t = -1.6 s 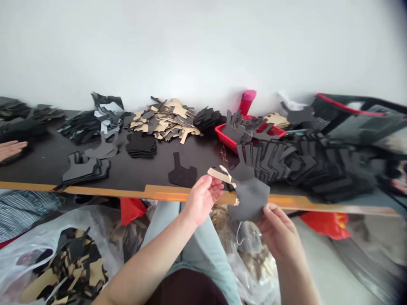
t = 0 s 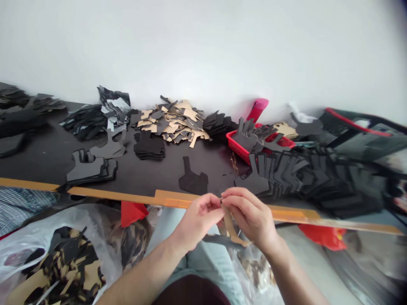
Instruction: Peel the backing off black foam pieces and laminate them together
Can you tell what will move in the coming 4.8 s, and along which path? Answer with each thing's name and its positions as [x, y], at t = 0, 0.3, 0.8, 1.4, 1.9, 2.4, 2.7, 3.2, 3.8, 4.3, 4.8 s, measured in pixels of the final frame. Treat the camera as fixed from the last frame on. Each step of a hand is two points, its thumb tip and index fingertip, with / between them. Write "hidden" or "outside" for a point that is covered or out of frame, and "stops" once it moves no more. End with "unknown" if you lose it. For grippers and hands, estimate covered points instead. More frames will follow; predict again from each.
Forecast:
grey foam piece: [223, 240] [221, 246] [207, 203] [226, 211] [231, 235] [233, 232] [233, 227] [227, 222] [223, 216] [252, 217] [314, 269]
tan backing paper: [230, 225] [228, 229] [248, 245] hidden hidden hidden hidden hidden hidden hidden hidden
left hand: [229, 208]/[224, 210] [222, 199]/[219, 208] [194, 174]/[189, 179] [217, 180]/[210, 184] [208, 191]/[206, 193] [223, 218]/[222, 223] [219, 217]/[222, 223] [217, 210]/[217, 215] [209, 208]/[212, 213] [214, 227]/[211, 228] outside
right hand: [230, 204]/[224, 204] [228, 208]/[221, 207] [261, 252]/[255, 250] [272, 264]/[273, 247] [235, 213]/[237, 220] [234, 208]/[241, 218] [234, 201]/[236, 210] [230, 202]/[233, 211] [226, 196]/[230, 205] [265, 203]/[262, 208] [336, 255]/[323, 247]

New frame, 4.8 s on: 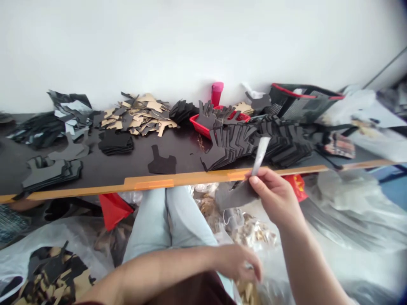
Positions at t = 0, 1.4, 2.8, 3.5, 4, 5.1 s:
grey foam piece: [238, 193] [163, 172] [172, 173] [173, 178] [165, 176] [158, 160]
left hand: [256, 260]/[253, 256] [144, 171]/[143, 167] [128, 164]/[131, 164] [164, 164]/[168, 170] [148, 155]/[151, 156] [146, 164]/[142, 163]
right hand: [247, 178]/[245, 177] [171, 176]/[174, 174] [180, 172]/[182, 171] [182, 177]/[183, 178] [181, 179]/[181, 179] [170, 160]/[174, 159]

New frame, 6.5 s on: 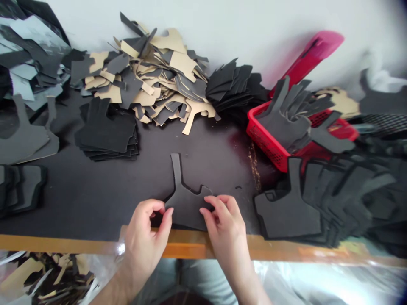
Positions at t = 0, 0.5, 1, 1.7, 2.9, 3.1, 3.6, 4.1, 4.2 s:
left hand: [168, 210]/[162, 208] [169, 208]/[162, 207] [168, 208]/[162, 207] [167, 208]/[164, 210] [173, 211]/[172, 205] [173, 213]/[175, 205] [174, 214]/[181, 199] stops
right hand: [209, 208]/[205, 200] [208, 207]/[205, 198] [205, 206]/[206, 197] [203, 208]/[206, 198] [199, 207]/[204, 189] [188, 172]/[184, 160] [176, 160]/[175, 157] stops

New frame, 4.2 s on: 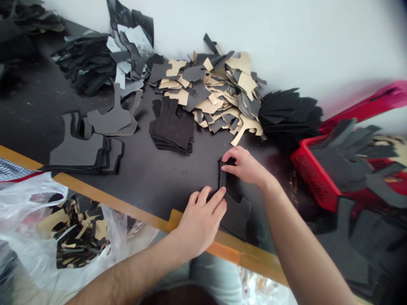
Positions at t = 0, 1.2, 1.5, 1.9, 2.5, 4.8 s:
grey foam piece: [233, 213] [233, 212] [233, 212] [229, 210] [239, 232] [78, 147]
black fabric piece: hidden hidden [232, 214] [229, 213] [237, 231] hidden
bunch of grey foam pieces with backing: [114, 120] [114, 120] [114, 120] [114, 120] [114, 120] [126, 116]
left hand: [217, 213]/[223, 202] [218, 213]/[223, 204] [216, 210]/[218, 182] [218, 208]/[210, 198] [216, 226]/[208, 200] [131, 126]/[121, 116]
right hand: [222, 167]/[222, 161] [221, 174]/[221, 161] [226, 169]/[229, 156] [257, 184]/[256, 160] [247, 263]/[239, 236] [211, 250]/[205, 236]

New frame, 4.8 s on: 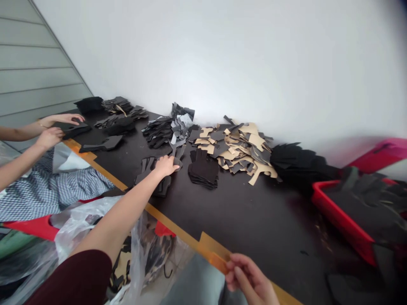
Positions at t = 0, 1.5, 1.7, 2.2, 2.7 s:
bunch of grey foam pieces with backing: [176, 160] [176, 146] [201, 157] [251, 220] [252, 233]
left hand: [178, 166]/[173, 160] [174, 146]/[172, 149] [194, 167]/[196, 161] [229, 213]/[228, 196] [233, 217]/[233, 205]
right hand: [237, 264]/[231, 259] [239, 267]/[230, 261] [250, 242]/[238, 225] [256, 229]/[251, 226] [253, 234]/[244, 229]

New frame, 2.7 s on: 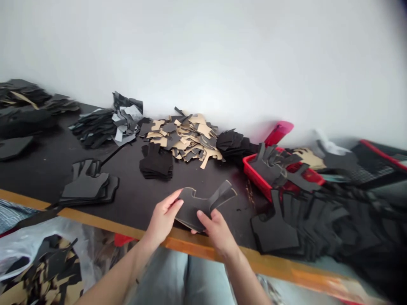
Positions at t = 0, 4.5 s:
bunch of grey foam pieces with backing: [198, 208] [210, 192]
left hand: [181, 200]/[183, 190] [107, 88]/[110, 77]
right hand: [196, 209]/[192, 207] [210, 195]/[214, 202]

